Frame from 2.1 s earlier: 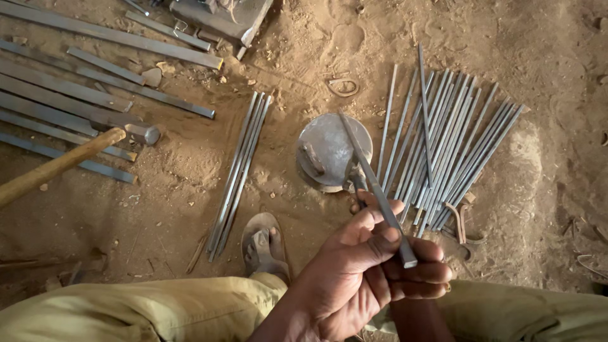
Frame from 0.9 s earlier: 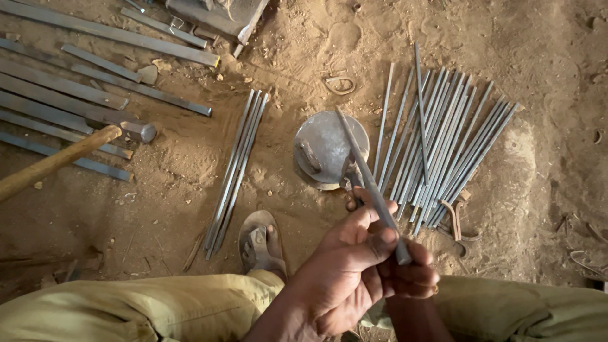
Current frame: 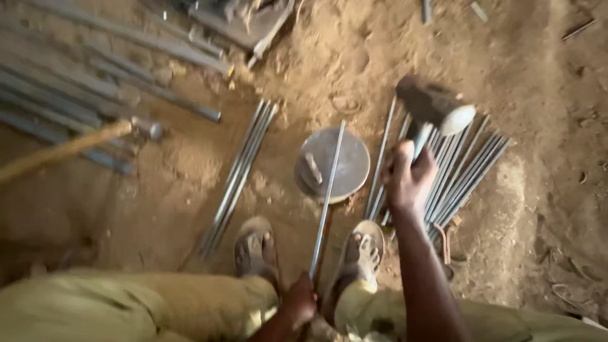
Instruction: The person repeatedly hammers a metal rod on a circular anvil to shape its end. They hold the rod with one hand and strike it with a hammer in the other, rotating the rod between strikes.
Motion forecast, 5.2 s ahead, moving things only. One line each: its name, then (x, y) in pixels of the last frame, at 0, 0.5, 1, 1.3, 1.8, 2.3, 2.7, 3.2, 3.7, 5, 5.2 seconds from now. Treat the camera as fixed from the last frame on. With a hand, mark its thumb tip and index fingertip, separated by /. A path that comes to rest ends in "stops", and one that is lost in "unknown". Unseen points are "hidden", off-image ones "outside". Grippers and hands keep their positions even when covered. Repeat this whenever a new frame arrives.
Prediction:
square steel rod: (324, 213) (329, 216) (327, 218) (327, 223) (330, 227) (331, 222) (326, 222) (321, 229) (325, 230) (359, 194) (356, 190)
short metal-handled hammer: (425, 125) (388, 153) (359, 165) (408, 128) (396, 152) (354, 175) (366, 139) (418, 124) (428, 113) (372, 186) (370, 187)
left hand: (316, 290)/(313, 282) (321, 296)/(316, 287) (315, 280)/(324, 294) (312, 291)/(314, 305) (306, 296)/(307, 306) (315, 296)/(314, 303) (310, 297)/(309, 301) (300, 310)/(298, 312) (303, 311)/(301, 309) (375, 237)/(383, 230) (366, 229)/(375, 212)
right hand: (404, 143)/(399, 146) (381, 171)/(376, 187) (356, 175)/(366, 188) (391, 148)/(388, 156) (388, 161)/(379, 178) (352, 186)/(360, 188) (366, 156)/(365, 172) (392, 138)/(393, 139) (404, 133)/(402, 135) (394, 250)/(396, 238) (388, 227)/(381, 215)

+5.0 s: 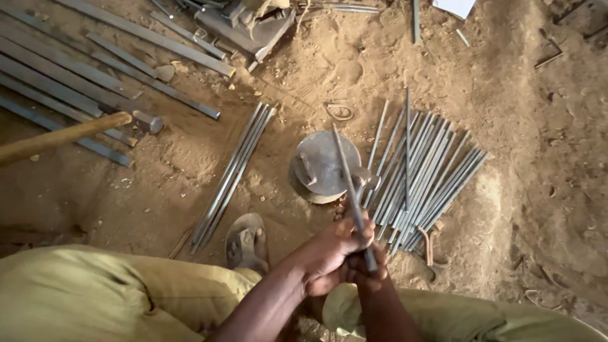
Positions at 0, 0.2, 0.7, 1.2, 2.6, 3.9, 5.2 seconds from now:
square steel rod: (351, 190) (348, 185) (356, 186) (364, 194) (367, 197) (368, 199) (351, 48)
short metal-handled hammer: (362, 187) (361, 188) (360, 188) (354, 189) (354, 190) (354, 188) (348, 191)
left hand: (365, 230)/(371, 226) (357, 220)/(365, 208) (366, 228)/(375, 205) (376, 234)/(380, 216) (380, 240)/(385, 217) (384, 243)/(383, 219) (360, 129)/(344, 116)
right hand: (381, 249)/(383, 237) (376, 226)/(370, 214) (366, 217)/(353, 211) (359, 212)/(346, 211) (355, 207)/(343, 211) (352, 204)/(341, 212) (337, 199)/(331, 210)

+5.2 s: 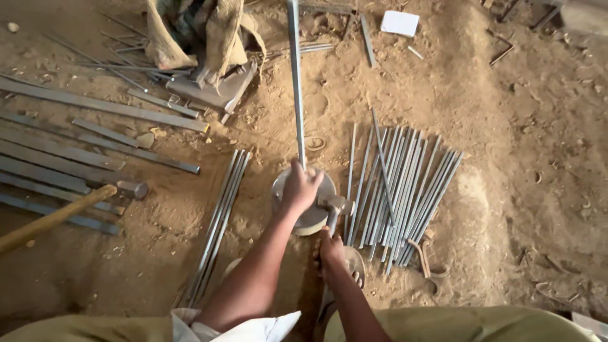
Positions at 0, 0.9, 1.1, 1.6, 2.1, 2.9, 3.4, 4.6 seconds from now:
square steel rod: (297, 90) (336, 240) (333, 239) (332, 234) (333, 237) (338, 242) (334, 245) (259, 210)
left hand: (323, 159)/(307, 150) (337, 269)/(344, 265) (339, 277)/(352, 253) (344, 283)/(358, 249) (336, 279)/(345, 251) (353, 289)/(356, 262) (348, 288)/(342, 251) (169, 261)/(191, 249)

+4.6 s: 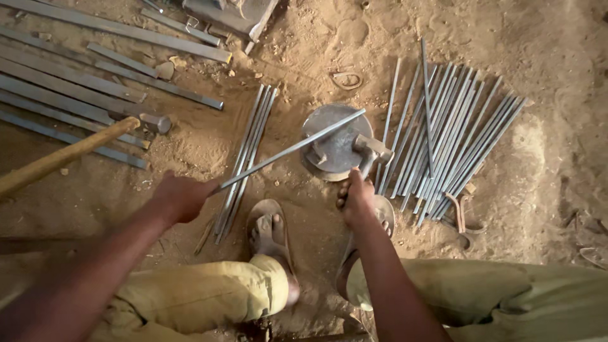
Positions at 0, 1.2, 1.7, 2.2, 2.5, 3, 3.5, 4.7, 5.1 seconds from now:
square steel rod: (286, 152) (289, 160) (307, 159) (286, 161) (292, 160) (295, 156) (303, 147) (315, 153) (320, 149)
short metal-handled hammer: (369, 160) (426, 93) (458, 87) (484, 84) (443, 113) (450, 101) (371, 111) (454, 88) (393, 115)
left hand: (196, 197)/(217, 187) (202, 192)/(209, 185) (215, 176)/(214, 174) (204, 196)/(202, 194) (206, 205)/(208, 203) (216, 199)/(215, 200) (234, 190)/(230, 192) (237, 191)/(236, 193) (248, 185)/(245, 185)
right hand: (357, 168)/(355, 178) (385, 123)/(397, 122) (411, 117)/(424, 113) (444, 116)/(442, 110) (398, 132)/(409, 124) (417, 127)/(411, 133) (367, 140)/(369, 154) (407, 124)/(404, 124) (372, 149)/(377, 152)

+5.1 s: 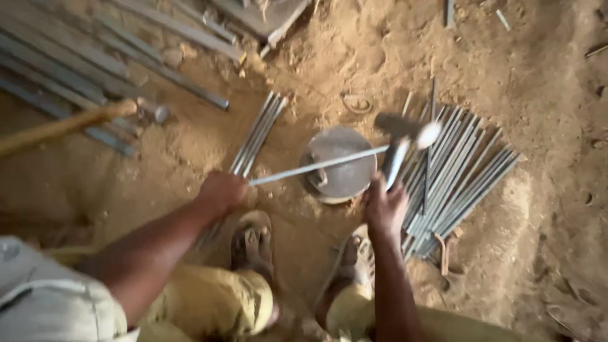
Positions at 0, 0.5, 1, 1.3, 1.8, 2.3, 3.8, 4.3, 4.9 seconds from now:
square steel rod: (318, 166) (330, 162) (327, 162) (351, 214) (370, 240) (378, 241) (384, 246) stops
short metal-handled hammer: (399, 150) (356, 169) (357, 177) (356, 176) (364, 177) stops
left hand: (239, 190)/(236, 190) (251, 186)/(249, 186) (285, 223)/(286, 204) (369, 284)/(368, 276) (405, 302)/(400, 301) (404, 289)/(409, 312) (409, 326)/(429, 283) (403, 322)/(421, 266) (399, 314)/(409, 284)
right hand: (373, 180)/(377, 183) (356, 186)/(359, 194) (343, 201)/(348, 212) (339, 208)/(338, 221) (347, 199)/(345, 211) (350, 199)/(349, 209) stops

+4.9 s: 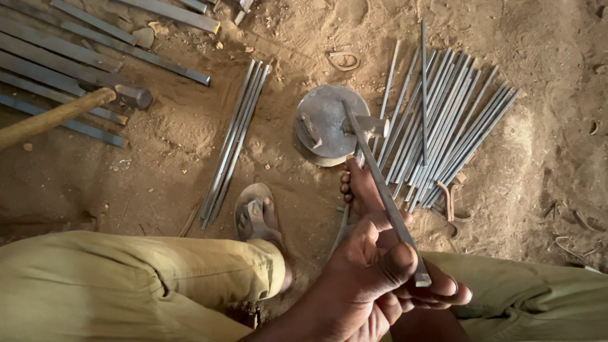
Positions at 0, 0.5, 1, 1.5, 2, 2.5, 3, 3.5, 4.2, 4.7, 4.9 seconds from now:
square steel rod: (381, 185) (382, 189) (372, 200) (321, 195) (316, 196) (319, 196) (317, 198) (321, 204) stops
short metal-handled hammer: (362, 139) (362, 139) (364, 139) (364, 136) (428, 53) (437, 66) (367, 99) (433, 31) (476, 15) (372, 106) (376, 113)
left hand: (403, 246)/(412, 223) (402, 247)/(399, 218) (407, 280)/(403, 255) (323, 287)/(322, 281) (300, 280)/(296, 277) (300, 276)/(294, 275) (302, 276)/(294, 274) (307, 288)/(297, 279) (311, 288)/(300, 274) (304, 277)/(300, 276) (308, 279)/(305, 274)
right hand: (349, 158)/(348, 169) (349, 157)/(348, 168) (351, 160)/(347, 169) (353, 149)/(352, 158) (392, 82)/(410, 66) (408, 95)/(411, 96) (360, 124)/(366, 129) (404, 76)/(403, 72) (432, 63)/(426, 60) (367, 125)/(367, 137) (367, 131)/(366, 144)

